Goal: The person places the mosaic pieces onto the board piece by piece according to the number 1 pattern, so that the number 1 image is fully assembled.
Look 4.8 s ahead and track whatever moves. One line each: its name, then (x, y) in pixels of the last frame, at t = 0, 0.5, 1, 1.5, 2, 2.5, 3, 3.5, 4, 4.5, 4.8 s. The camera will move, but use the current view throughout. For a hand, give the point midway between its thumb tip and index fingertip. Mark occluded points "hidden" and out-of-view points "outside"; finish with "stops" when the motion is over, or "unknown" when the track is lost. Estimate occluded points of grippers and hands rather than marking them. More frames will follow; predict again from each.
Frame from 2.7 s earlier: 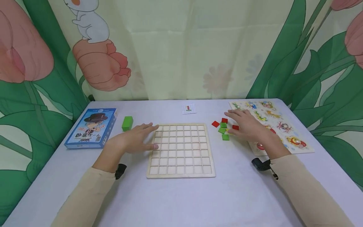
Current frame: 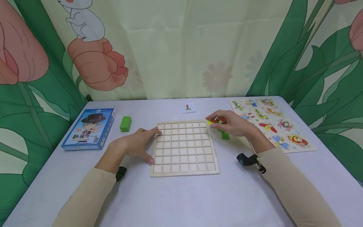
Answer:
yellow triangular mosaic tile: (210, 123) (197, 122) (186, 123) (178, 123) (174, 127) (174, 129) (175, 130) stops
right hand: (211, 124) (198, 123) (186, 124) (179, 124) (174, 128) (174, 130) (176, 131) (177, 130) (177, 129) (179, 128) (182, 125)

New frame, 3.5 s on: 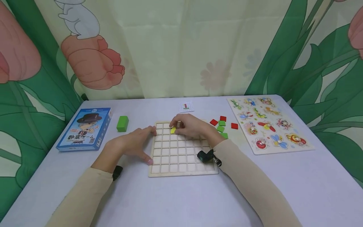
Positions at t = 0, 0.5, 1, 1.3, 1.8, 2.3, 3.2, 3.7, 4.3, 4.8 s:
right hand: (175, 130) (175, 129) (177, 128) (180, 125) (190, 121) (203, 118) (224, 119) (233, 120) (238, 122) (237, 126)

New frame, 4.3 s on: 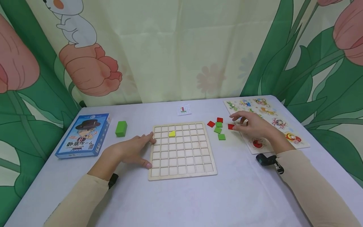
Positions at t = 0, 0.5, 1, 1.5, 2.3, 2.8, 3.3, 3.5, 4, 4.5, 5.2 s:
red square mosaic tile: (231, 127) (231, 127) (231, 127) (228, 123) (225, 115) (216, 115) (208, 115) (204, 116) (195, 117) (190, 122) (180, 123)
right hand: (234, 123) (233, 126) (232, 127) (230, 123) (226, 116) (219, 116) (210, 116) (206, 117) (197, 119) (191, 123) (182, 124)

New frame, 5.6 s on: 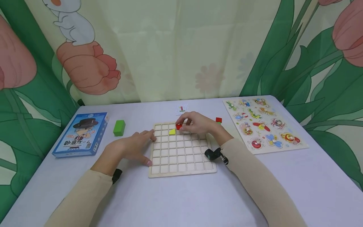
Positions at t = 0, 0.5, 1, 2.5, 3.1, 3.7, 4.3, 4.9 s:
right hand: (180, 128) (179, 131) (180, 131) (196, 124) (207, 120) (217, 117) (222, 117) (223, 120)

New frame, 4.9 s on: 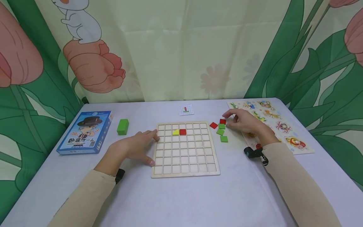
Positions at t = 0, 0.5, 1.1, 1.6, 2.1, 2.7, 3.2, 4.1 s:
red square mosaic tile: (222, 121) (223, 122) (223, 117) (221, 116) (215, 116) (209, 117) (201, 119) (187, 122)
right hand: (228, 121) (225, 122) (225, 117) (224, 116) (216, 117) (210, 118) (202, 120) (188, 123)

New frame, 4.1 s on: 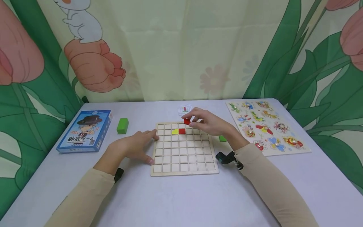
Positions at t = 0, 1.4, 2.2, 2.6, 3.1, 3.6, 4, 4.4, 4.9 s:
red square mosaic tile: (187, 121) (182, 136) stops
right hand: (188, 123) (184, 137) (186, 135) (193, 132) (207, 130) (213, 129) (214, 126) (218, 123) (216, 120)

